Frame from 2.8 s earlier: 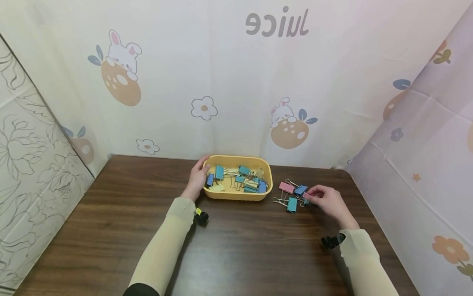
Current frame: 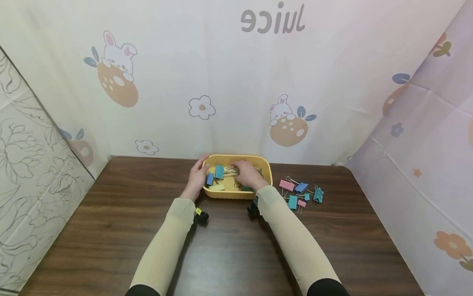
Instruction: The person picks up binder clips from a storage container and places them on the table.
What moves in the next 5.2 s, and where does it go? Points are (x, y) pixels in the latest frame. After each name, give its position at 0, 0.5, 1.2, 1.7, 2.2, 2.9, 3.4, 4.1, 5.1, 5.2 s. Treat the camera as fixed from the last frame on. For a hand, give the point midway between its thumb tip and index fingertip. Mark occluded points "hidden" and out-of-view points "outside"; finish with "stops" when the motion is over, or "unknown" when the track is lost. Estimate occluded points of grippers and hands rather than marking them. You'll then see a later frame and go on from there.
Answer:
large yellow binder clip: (231, 169) (232, 169) (238, 167) (242, 166) (252, 161) (278, 165) (301, 182) (317, 202) (317, 206) (317, 207)
right hand: (240, 171) (241, 169) (244, 167) (252, 165) (263, 159) (288, 163) (313, 180) (327, 202) (329, 205) (330, 206)

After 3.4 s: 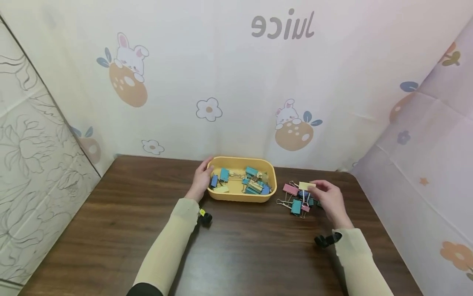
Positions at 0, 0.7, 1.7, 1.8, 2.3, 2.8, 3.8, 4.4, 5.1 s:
large yellow binder clip: (306, 186) (321, 207) (321, 211) stops
right hand: (318, 184) (332, 207) (333, 211) (334, 211) (330, 198) (290, 176) (242, 171) (231, 175) (230, 175)

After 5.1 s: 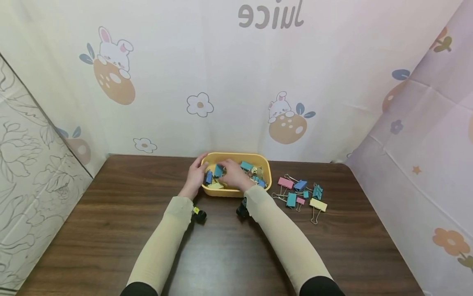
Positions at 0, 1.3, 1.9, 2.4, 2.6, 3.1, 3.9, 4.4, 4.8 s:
large teal binder clip: (218, 170) (220, 163) (232, 156) (258, 163) (269, 171) (295, 191) (301, 201) stops
right hand: (224, 172) (224, 163) (236, 156) (264, 161) (276, 170) (301, 189) (308, 200) (303, 188) (271, 182)

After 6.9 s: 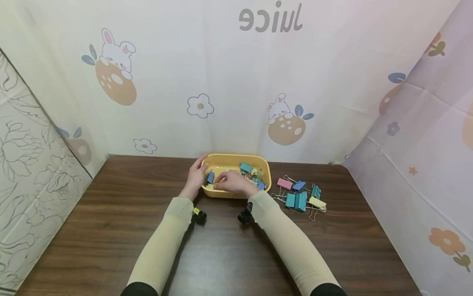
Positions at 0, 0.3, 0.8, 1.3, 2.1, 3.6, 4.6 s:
large yellow binder clip: (212, 187) (214, 186) (224, 183) (244, 180) (286, 184) (280, 191) (280, 191)
right hand: (221, 186) (222, 186) (233, 177) (254, 175) (299, 180) (288, 180) (225, 175)

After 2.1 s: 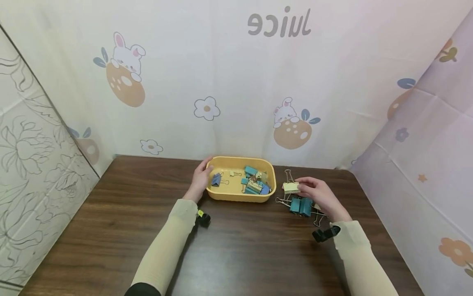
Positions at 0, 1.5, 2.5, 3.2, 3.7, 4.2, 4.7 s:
large yellow binder clip: (291, 187) (285, 195) stops
blue binder clip: (217, 179) (217, 179) (217, 179) (215, 182) (215, 185) (222, 181) (248, 172)
right hand: (304, 184) (294, 184) (230, 177) (220, 184) (219, 187) (227, 183) (253, 173)

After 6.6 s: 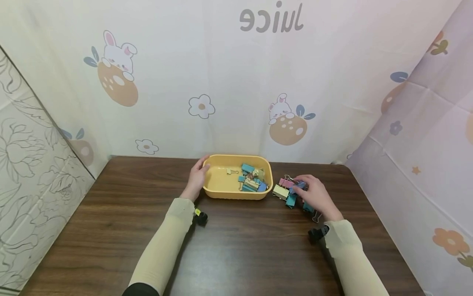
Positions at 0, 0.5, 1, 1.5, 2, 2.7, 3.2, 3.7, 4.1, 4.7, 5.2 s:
left hand: (215, 159) (215, 160) (215, 160) (215, 159) (212, 160) (215, 162) (229, 163) (233, 167) (234, 173) (235, 174) (233, 170)
right hand: (302, 184) (288, 171) (275, 163) (273, 164) stops

